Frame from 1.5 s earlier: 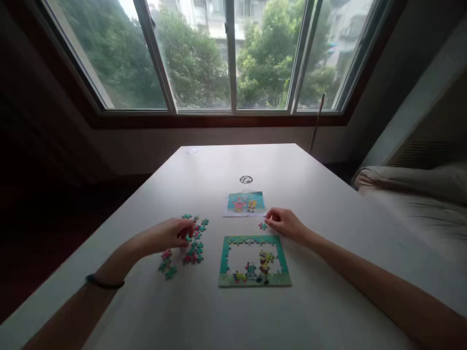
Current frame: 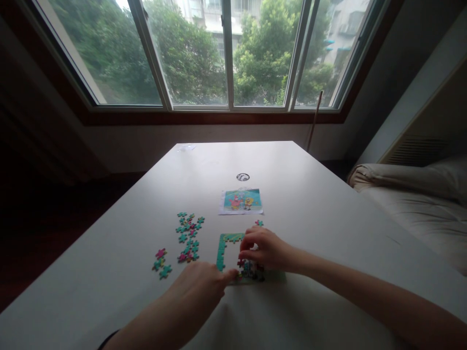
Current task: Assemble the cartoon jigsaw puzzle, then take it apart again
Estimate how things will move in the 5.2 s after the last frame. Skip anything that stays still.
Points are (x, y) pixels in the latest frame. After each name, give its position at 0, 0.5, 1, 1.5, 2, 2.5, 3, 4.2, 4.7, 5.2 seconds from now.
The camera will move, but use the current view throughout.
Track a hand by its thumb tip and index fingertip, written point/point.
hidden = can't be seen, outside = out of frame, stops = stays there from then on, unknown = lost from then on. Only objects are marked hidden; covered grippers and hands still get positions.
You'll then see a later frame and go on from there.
teal and pink jigsaw piece: (182, 258) (182, 258) (182, 258) (182, 258) (182, 258) hidden hidden (241, 251) (239, 249) (237, 248)
left hand: (217, 287)/(233, 281) (217, 293)/(237, 285) (220, 289)/(240, 274) (225, 297)/(239, 277) (230, 293)/(241, 263) (190, 255)/(196, 253) (179, 250)/(182, 250) (241, 253)/(240, 252) (238, 246)/(235, 249) (237, 244)/(235, 247)
right hand: (239, 257)/(243, 257) (239, 262)/(241, 262) (236, 264)/(240, 261) (251, 238)/(249, 240) (251, 237)/(249, 239) (251, 244)/(242, 242) (253, 239)/(246, 239) (245, 252)/(246, 254) (247, 245)/(244, 248) (250, 247)/(247, 250)

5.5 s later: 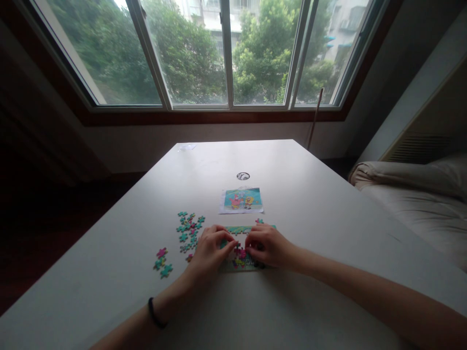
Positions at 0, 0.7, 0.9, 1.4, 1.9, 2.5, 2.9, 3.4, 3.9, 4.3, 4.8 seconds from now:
left hand: (237, 241)/(235, 245) (228, 237)/(231, 233) (230, 246)/(235, 241) (231, 244)/(235, 242) (232, 245)/(237, 242) (233, 243)/(238, 241) (230, 243)/(234, 240) (230, 242)/(234, 240) (230, 243)/(234, 241) (227, 244)/(235, 239) (230, 247)/(233, 247)
right hand: (250, 249)/(248, 251) (250, 250)/(248, 252) (250, 251)/(248, 251) (250, 251)/(248, 251) (250, 250)/(248, 250) (252, 233)/(254, 237) (255, 226)/(256, 230) (254, 227)/(256, 231) stops

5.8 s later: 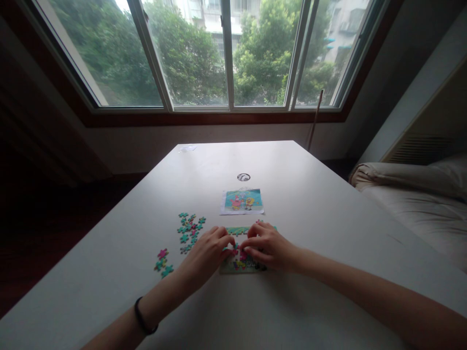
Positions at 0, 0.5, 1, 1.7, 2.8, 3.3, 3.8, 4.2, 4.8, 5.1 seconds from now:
teal and pink jigsaw piece: (236, 249) (234, 250) (231, 254) (229, 257) stops
left hand: (232, 249)/(235, 247) (230, 251)/(232, 248) (227, 255)/(229, 252) (227, 258)/(229, 254) (219, 257)/(222, 251) (220, 258)/(226, 250) (228, 259)/(233, 255) (225, 253)/(230, 254) (228, 254)/(230, 252) (226, 255)/(228, 256)
right hand: (249, 252)/(241, 251) (249, 246)/(245, 247) (249, 247)/(248, 248) (249, 247)/(249, 249) (246, 281)/(231, 263) (251, 242)/(246, 245) (251, 242)/(249, 247) stops

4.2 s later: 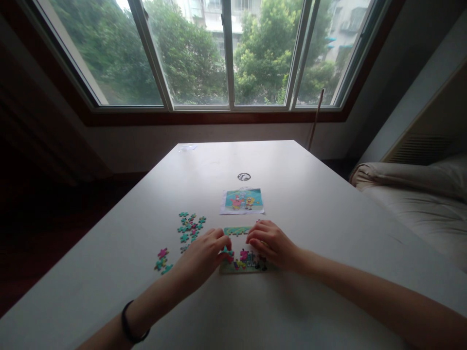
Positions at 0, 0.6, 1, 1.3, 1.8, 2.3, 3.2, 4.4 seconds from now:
left hand: (226, 252)/(230, 253) (228, 254)/(230, 252) (226, 254)/(229, 256) (224, 253)/(228, 254) (228, 255)/(227, 263) (226, 256)/(229, 261) (226, 259)/(229, 267) (189, 227)/(189, 226)

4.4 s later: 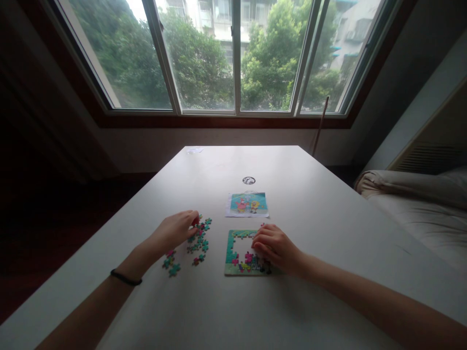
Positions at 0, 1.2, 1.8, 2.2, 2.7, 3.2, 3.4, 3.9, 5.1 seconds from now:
magenta patterned jigsaw piece: (199, 227) (199, 227) (199, 227) (202, 226) (243, 253) (248, 256) (247, 253) (242, 257) (243, 257)
left hand: (196, 228)/(196, 227) (187, 233)/(192, 234) (195, 228)/(196, 229) (201, 225)/(204, 227) (243, 251)/(240, 251) (247, 257)/(246, 259) (242, 246)/(243, 248) (230, 265)/(238, 271) (233, 266)/(243, 272)
right hand: (257, 244)/(255, 251) (256, 245)/(256, 252) (257, 245)/(256, 252) (257, 245)/(255, 252) (251, 258)/(252, 257) (253, 255)/(253, 256) (252, 250)/(251, 252) (246, 253)/(246, 254) (244, 257)/(248, 254)

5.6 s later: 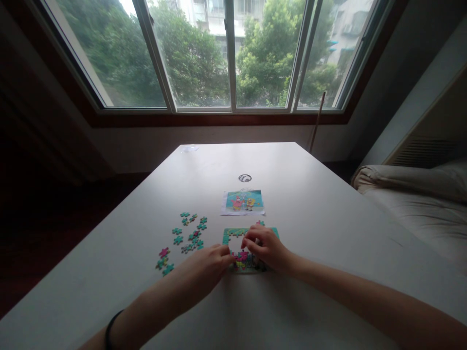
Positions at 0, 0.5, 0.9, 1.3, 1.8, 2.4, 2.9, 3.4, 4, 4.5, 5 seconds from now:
left hand: (222, 267)/(237, 270) (223, 269)/(234, 271) (217, 274)/(236, 266) (215, 272)/(232, 272) (210, 267)/(223, 265) (211, 277)/(234, 261) (216, 288)/(234, 268) (226, 289)/(243, 277) (224, 292)/(243, 276) (226, 291)/(241, 279) (222, 290)/(242, 276)
right hand: (246, 241)/(245, 250) (243, 250)/(246, 259) (245, 257)/(251, 264) (245, 261)/(243, 263) (246, 257)/(245, 261) (254, 246)/(244, 247) (249, 260)/(240, 261) (241, 260)/(240, 251) (240, 262)/(236, 255) (241, 267)/(239, 257) (247, 253)/(242, 250)

